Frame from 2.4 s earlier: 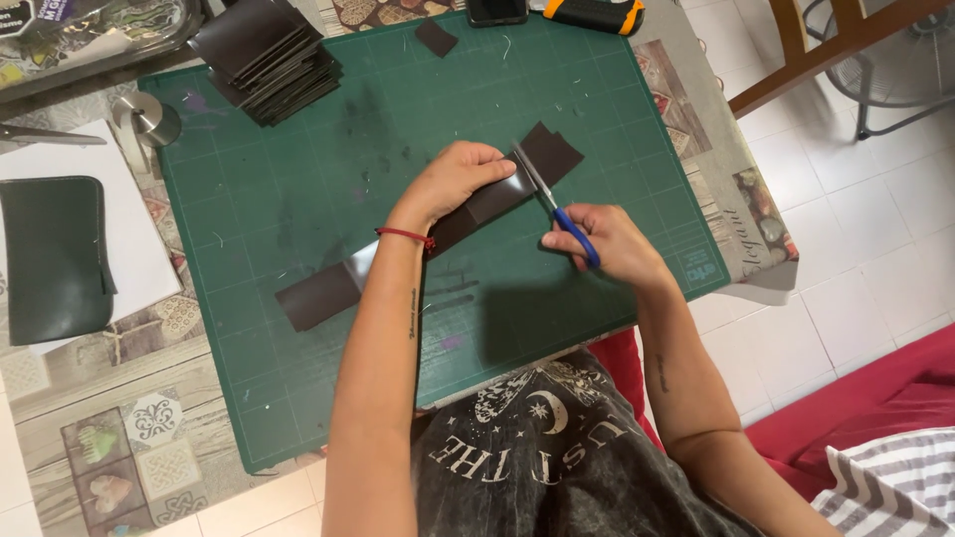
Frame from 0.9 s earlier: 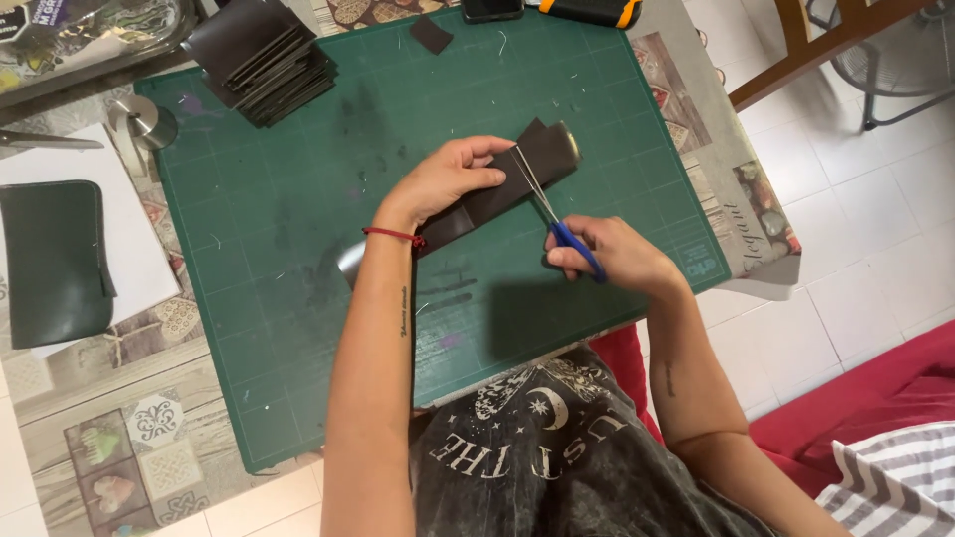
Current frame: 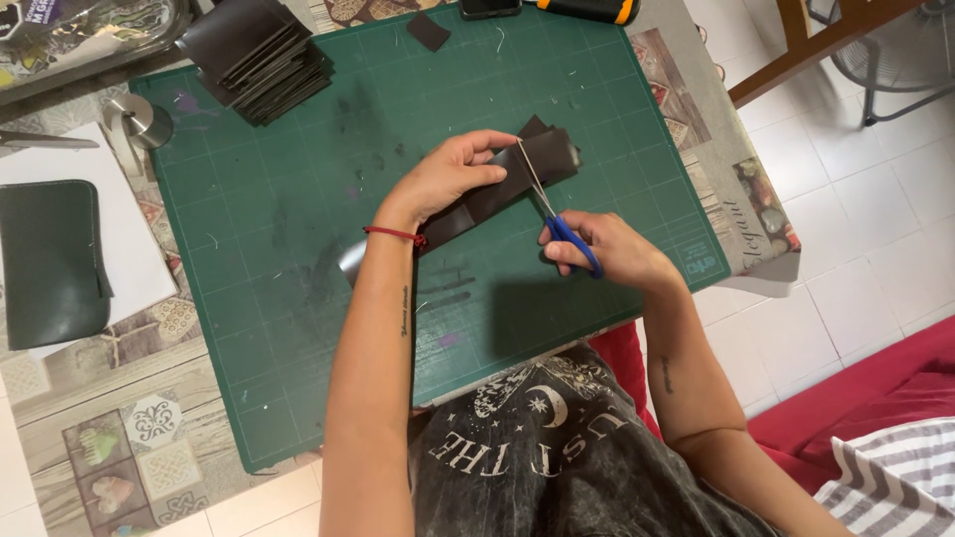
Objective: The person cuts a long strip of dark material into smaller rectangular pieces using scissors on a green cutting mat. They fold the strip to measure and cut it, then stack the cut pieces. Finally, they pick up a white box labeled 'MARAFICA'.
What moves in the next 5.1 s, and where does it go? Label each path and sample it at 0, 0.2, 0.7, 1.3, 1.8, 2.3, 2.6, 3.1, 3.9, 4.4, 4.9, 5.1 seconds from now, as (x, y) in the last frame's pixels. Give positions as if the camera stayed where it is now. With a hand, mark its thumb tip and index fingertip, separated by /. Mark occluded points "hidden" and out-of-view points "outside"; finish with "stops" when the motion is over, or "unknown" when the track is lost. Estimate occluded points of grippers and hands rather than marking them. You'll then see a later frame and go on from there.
blue-handled scissors: (551, 213) (550, 212) (550, 216) (547, 214) (546, 205) (576, 125) (617, 135) (560, 219) (553, 209) stops
long dark glossy strip: (458, 213) (457, 213) (457, 212) (452, 217) (450, 220) (475, 212) (488, 186) (493, 180) (500, 181) (498, 182) (497, 192) (496, 191)
left hand: (502, 173)/(520, 136) (503, 174)/(520, 138) (503, 174)/(522, 137) (501, 162)/(509, 165) (498, 166)/(503, 175) (514, 175)/(519, 169) (497, 165)/(498, 158) (496, 161)/(495, 158) (502, 163)/(498, 166) stops
right hand: (540, 250)/(548, 254) (537, 250)/(550, 255) (539, 252)/(553, 258) (534, 252)/(545, 255) (534, 237)/(546, 244) (535, 165)/(551, 136) (572, 174)/(589, 149) (550, 264)/(564, 260) (542, 247)/(557, 250) stops

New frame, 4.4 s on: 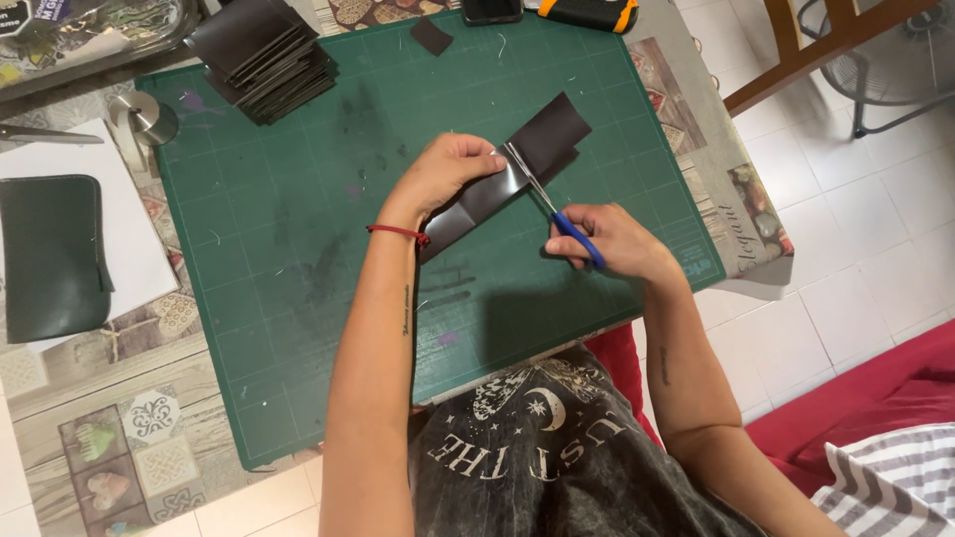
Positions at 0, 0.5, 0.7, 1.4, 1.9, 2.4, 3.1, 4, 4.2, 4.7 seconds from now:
blue-handled scissors: (551, 209) (551, 209) (550, 208) (569, 143) (634, 126) (564, 220) (544, 207) stops
long dark glossy strip: (500, 183) (499, 194) (498, 193) (492, 206) (519, 176) (508, 138) (521, 153) (522, 151) (520, 152) (518, 163)
left hand: (500, 165)/(494, 167) (505, 172)/(500, 176) (502, 169)/(498, 174) (520, 178)/(520, 174) (506, 189)/(512, 173) (492, 152)/(491, 138) (506, 163)/(506, 155) (503, 152)/(504, 158) (502, 153)/(503, 158) (505, 164)/(505, 169)
right hand: (542, 249)/(559, 251) (541, 246)/(553, 248) (541, 249)/(553, 248) (535, 186)/(545, 157) (584, 156)/(604, 133) (550, 255)/(560, 253) (531, 240)/(536, 242) stops

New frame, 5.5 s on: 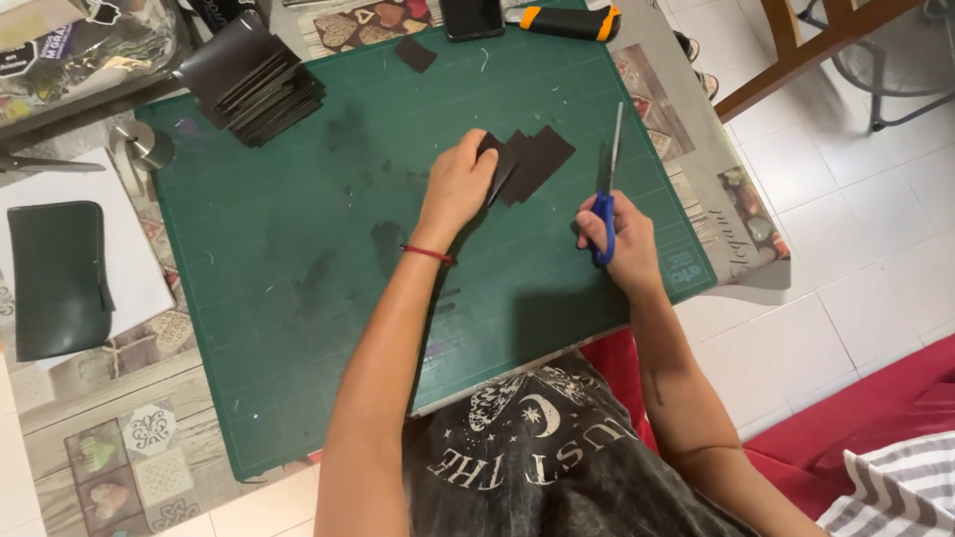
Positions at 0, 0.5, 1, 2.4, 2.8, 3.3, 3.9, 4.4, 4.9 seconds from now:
blue-handled scissors: (609, 191) (607, 193) (612, 193) (612, 130) stops
small stack of dark rectangular pieces: (533, 163) (565, 152) (580, 159) (402, 151) (390, 148) (400, 157) (341, 151) (335, 146) (312, 141)
left hand: (492, 152)/(491, 147) (520, 169)/(495, 140) (532, 169)/(526, 155) (398, 163)/(397, 146) (394, 164)/(398, 150) (383, 168)/(381, 152) (325, 162)/(323, 153) (315, 156)/(302, 181) (302, 154)/(282, 141)
right hand: (577, 211)/(580, 209) (570, 223)/(578, 213) (575, 222)/(581, 208) (417, 165)/(404, 93) (414, 147)/(383, 135) (412, 164)/(405, 153) (414, 154)/(402, 131) (553, 455)/(552, 414) (674, 383)/(675, 428)

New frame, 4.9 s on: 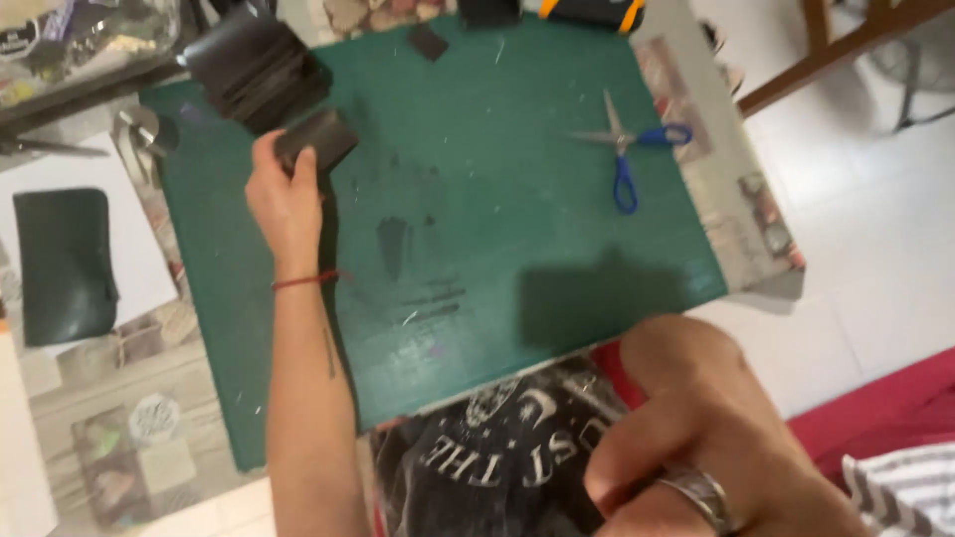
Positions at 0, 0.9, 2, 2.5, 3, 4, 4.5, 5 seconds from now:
black smartphone: (489, 10) outside outside outside stops
left hand: (306, 154)/(286, 140) (470, 153)/(460, 127) (466, 149)/(458, 124) (471, 149)/(463, 127) (472, 152)/(462, 130) (474, 151)/(463, 130) (476, 152)/(463, 126) (479, 158)/(468, 130)
right hand: (672, 433)/(671, 481) outside outside outside outside outside unknown

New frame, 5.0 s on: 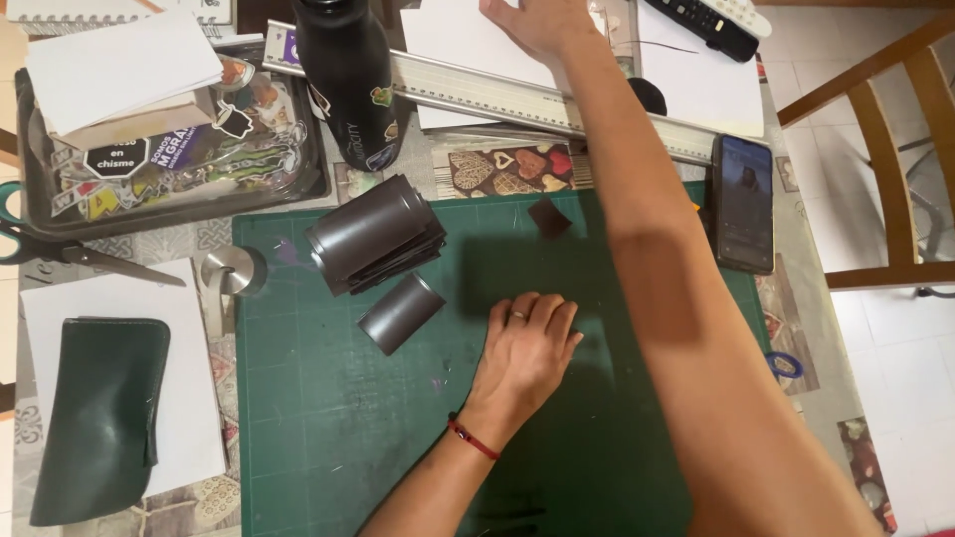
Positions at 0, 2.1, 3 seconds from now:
left hand: (575, 340)/(569, 308) (560, 316)/(548, 282) (521, 475)/(489, 439)

